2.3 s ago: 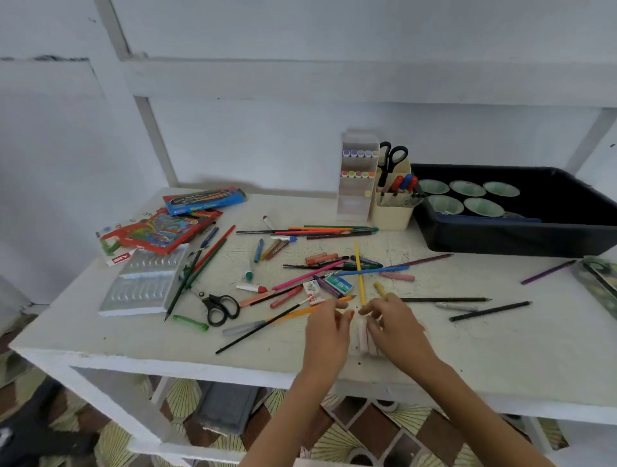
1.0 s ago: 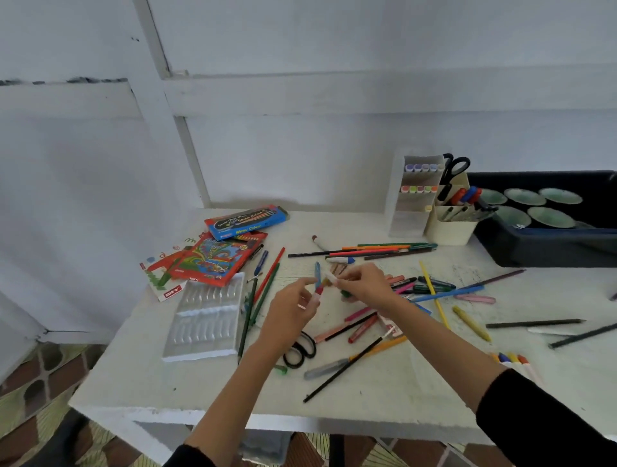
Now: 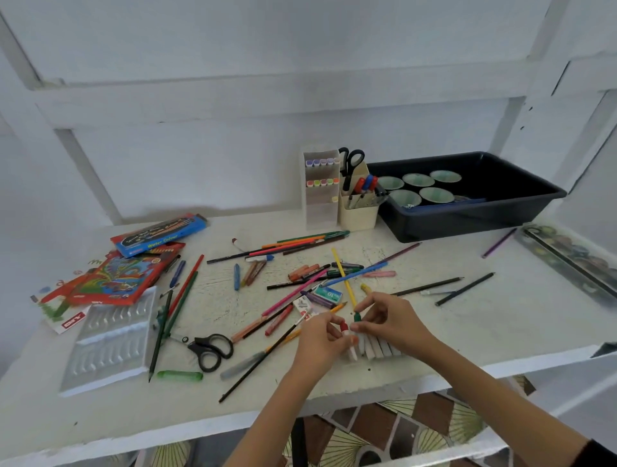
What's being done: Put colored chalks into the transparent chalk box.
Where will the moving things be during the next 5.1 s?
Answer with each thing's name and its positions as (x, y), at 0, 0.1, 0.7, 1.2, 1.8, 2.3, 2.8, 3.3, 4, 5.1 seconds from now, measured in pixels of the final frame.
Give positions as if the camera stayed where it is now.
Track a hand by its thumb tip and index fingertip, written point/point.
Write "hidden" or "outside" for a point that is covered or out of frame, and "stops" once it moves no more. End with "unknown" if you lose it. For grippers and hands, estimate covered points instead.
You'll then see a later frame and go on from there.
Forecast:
white chalk with green tip: (360, 333) (359, 334) (359, 343) stops
white chalk with dark brown tip: (237, 245) (237, 245) (237, 245) (237, 245) (237, 245) (242, 249) (247, 222) (314, 294) (335, 351) (332, 352)
white chalk with blue tip: (259, 258) (259, 258) (259, 258) (259, 258) (259, 258) (259, 256) (283, 239) (328, 296) (344, 345) (340, 349)
left hand: (358, 333)/(346, 316) (358, 333)/(345, 312) (351, 329)/(348, 317) (348, 333)/(347, 324) (242, 256)/(246, 255) (225, 249)/(240, 238) (240, 224)/(241, 220) (309, 276)/(312, 272) (337, 324)/(337, 311) (312, 319)/(318, 308)
right hand: (349, 328)/(357, 313) (348, 333)/(354, 316) (355, 338)/(346, 317) (364, 338)/(351, 328) (307, 270)/(302, 270) (267, 260)/(263, 254) (287, 235)/(285, 230) (325, 285)/(327, 276) (338, 336)/(334, 320) (337, 331)/(331, 327)

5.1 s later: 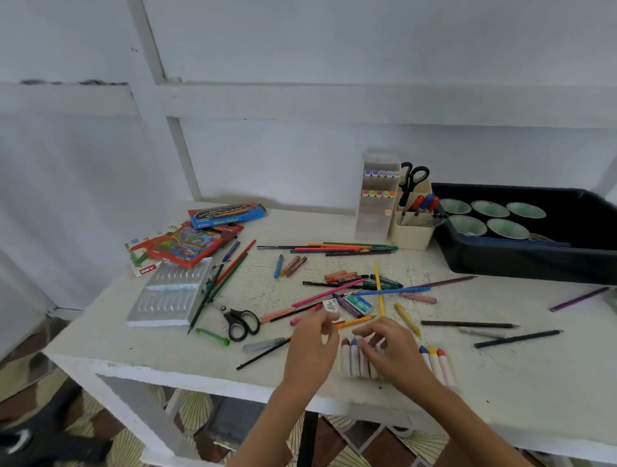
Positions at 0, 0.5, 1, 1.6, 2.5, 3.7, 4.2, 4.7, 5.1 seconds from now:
white chalk with red tip: (363, 361) (363, 361) (363, 361) (363, 361) (363, 361) (363, 361) (384, 332) (368, 336) hidden
white chalk with green tip: (373, 367) (373, 367) (373, 367) (373, 367) (373, 367) (373, 367) (393, 336) (377, 339) hidden
white chalk with dark brown tip: (346, 358) (346, 358) (346, 358) (346, 358) (346, 358) (346, 358) (367, 324) (353, 329) hidden
white chalk with blue tip: (355, 358) (355, 358) (355, 358) (355, 358) (355, 358) (355, 358) (376, 328) (361, 333) hidden
transparent chalk tray with chalks: (396, 365) (396, 365) (396, 365) (396, 365) (396, 365) (393, 366) (406, 342) (392, 345) (386, 344)
blue and red cardboard box: (228, 214) (228, 214) (226, 211) (245, 210) (355, 309) (286, 323) (282, 325) (296, 325) (312, 328)
left hand: (334, 320)/(342, 312) (243, 273)/(251, 266) (186, 202)/(183, 207) (211, 201)/(208, 203) (311, 295)/(304, 283) (324, 350)/(321, 302) (317, 354)/(318, 308) (332, 355)/(331, 306) (349, 361)/(351, 308)
right hand: (356, 340)/(351, 334) (300, 280)/(291, 279) (260, 206)/(263, 205) (278, 204)/(279, 205) (413, 297)/(405, 296) (382, 382)/(376, 339) (398, 357)/(398, 321) (383, 360)/(381, 322) (365, 363)/(368, 316)

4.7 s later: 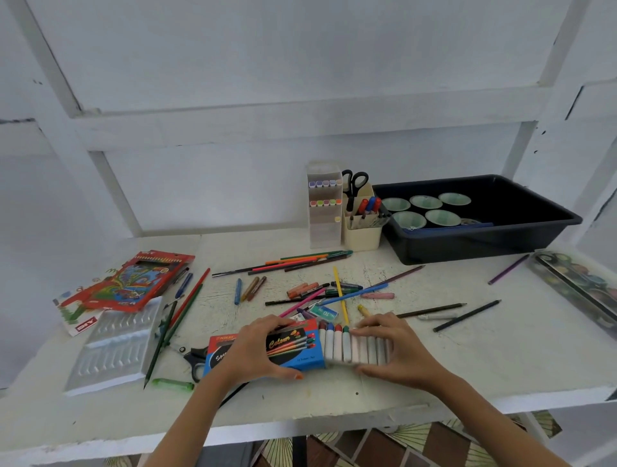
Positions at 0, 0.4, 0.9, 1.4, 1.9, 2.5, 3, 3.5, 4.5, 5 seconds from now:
blue and red cardboard box: (264, 350) (281, 349) (286, 348) (308, 341) (320, 335) (326, 326) (326, 323) (325, 325) (324, 324) (345, 329)
left hand: (305, 372)/(297, 323) (323, 374)/(316, 320) (328, 367)/(315, 317) (350, 354)/(332, 306) (363, 342)/(340, 294) (364, 336)/(344, 290) (364, 334)/(343, 288) (364, 337)/(346, 289) (363, 337)/(347, 287) (357, 290)/(355, 294)
right hand: (355, 365)/(347, 328) (338, 372)/(334, 325) (394, 323)/(392, 312) (366, 320)/(361, 312) (366, 311)/(364, 303) (382, 303)/(378, 305) (377, 307)/(372, 304) (375, 308)/(373, 309) (374, 303)/(370, 305) (387, 288)/(382, 282)

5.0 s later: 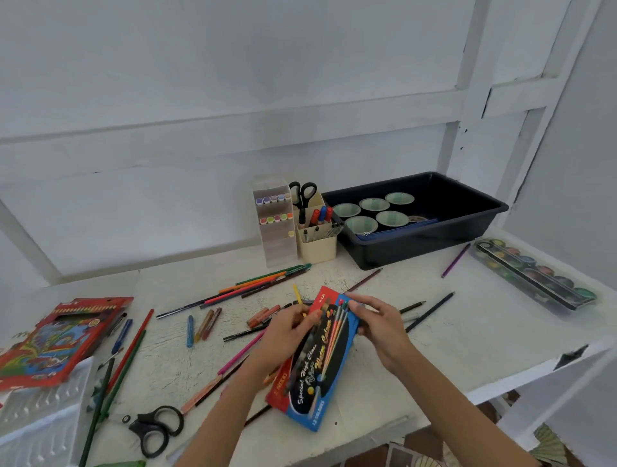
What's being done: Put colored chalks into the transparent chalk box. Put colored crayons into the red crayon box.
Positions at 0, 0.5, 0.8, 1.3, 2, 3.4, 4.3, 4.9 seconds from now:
blue and red cardboard box: (314, 357) (407, 301) (499, 275) (532, 275) (523, 262) stops
white plastic crayon tray: (30, 436) (30, 436) (30, 436) (30, 436) (30, 436) (30, 436) (58, 423) (337, 402)
left hand: (320, 310)/(319, 313) (389, 266)/(390, 272) (490, 263)/(476, 255) (529, 263)/(510, 265) (488, 252)/(477, 244) (28, 399)/(38, 385) (29, 407)/(25, 409) (274, 364)/(275, 365)
right hand: (350, 302)/(345, 297) (427, 285)/(428, 272) (519, 260)/(518, 250) (551, 258)/(544, 254) (494, 254)/(485, 243) (151, 356)/(132, 365) (114, 350)/(118, 347) (330, 334)/(328, 334)

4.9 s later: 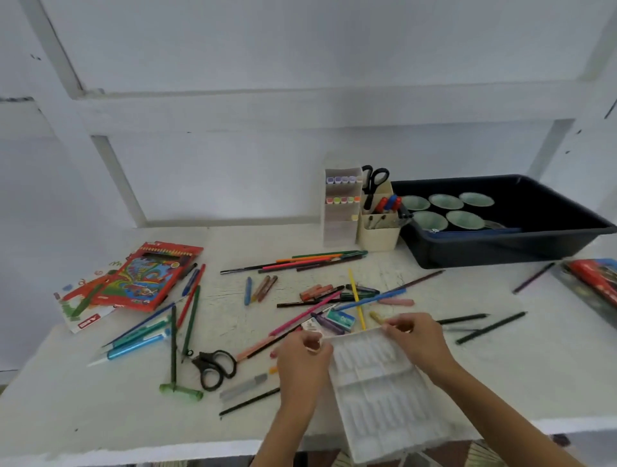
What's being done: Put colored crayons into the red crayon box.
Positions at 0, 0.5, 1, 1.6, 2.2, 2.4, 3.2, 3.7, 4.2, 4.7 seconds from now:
white plastic crayon tray: (384, 390) (402, 399) (381, 367) (381, 367) (379, 364) stops
yellow crayon: (377, 319) (377, 319) (375, 314) (373, 308) (399, 320) (406, 340) (398, 330) (402, 336) stops
pink crayon: (396, 301) (396, 301) (396, 301) (396, 301) (396, 301) (396, 301) (396, 301) (389, 301) (400, 324) (394, 337)
left hand: (325, 339)/(327, 339) (353, 361)/(348, 347) (340, 342)/(337, 326) (341, 339)/(334, 320) (338, 334)/(334, 319) (338, 334)/(334, 320) (336, 335)/(331, 322) stops
right hand: (383, 324)/(381, 323) (406, 335)/(407, 334) (397, 322)/(395, 312) (385, 307)/(374, 300) (402, 318)/(397, 314) (404, 337)/(395, 332) (395, 340)/(392, 329) (384, 297)/(387, 294) (387, 311)/(390, 310) (385, 326)/(384, 329)

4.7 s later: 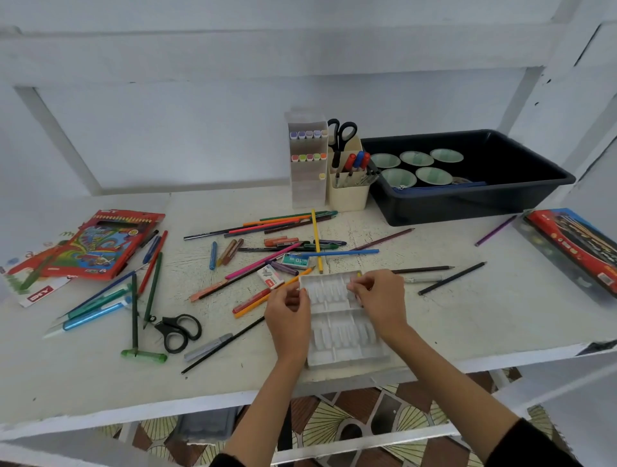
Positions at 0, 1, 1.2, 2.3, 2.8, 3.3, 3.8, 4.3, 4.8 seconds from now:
pale gray crayon: (424, 279) (417, 280) (416, 281) (352, 290) (341, 291) (341, 291) (341, 291) (341, 291) hidden
purple crayon: (284, 269) (284, 269) (284, 269) (284, 269) (284, 269) (286, 262) (335, 269) (334, 285) (334, 283)
red crayon: (252, 300) (252, 300) (252, 300) (252, 300) (252, 300) (257, 297) (257, 297) (252, 296) (299, 293)
left hand: (301, 289)/(299, 280) (303, 289)/(300, 280) (307, 289)/(303, 279) (305, 291)/(303, 283) (296, 290)/(295, 285) (270, 290)/(269, 284) (257, 295)/(254, 291) (250, 296)/(249, 294) (296, 285)/(306, 298)
right hand: (350, 282)/(350, 285) (406, 266)/(394, 261) (430, 279)/(413, 272) (345, 289)/(350, 283) (290, 258)/(289, 256) (289, 265)/(296, 272) (332, 270)/(335, 264) (337, 291)/(336, 297) (338, 293)/(336, 291)

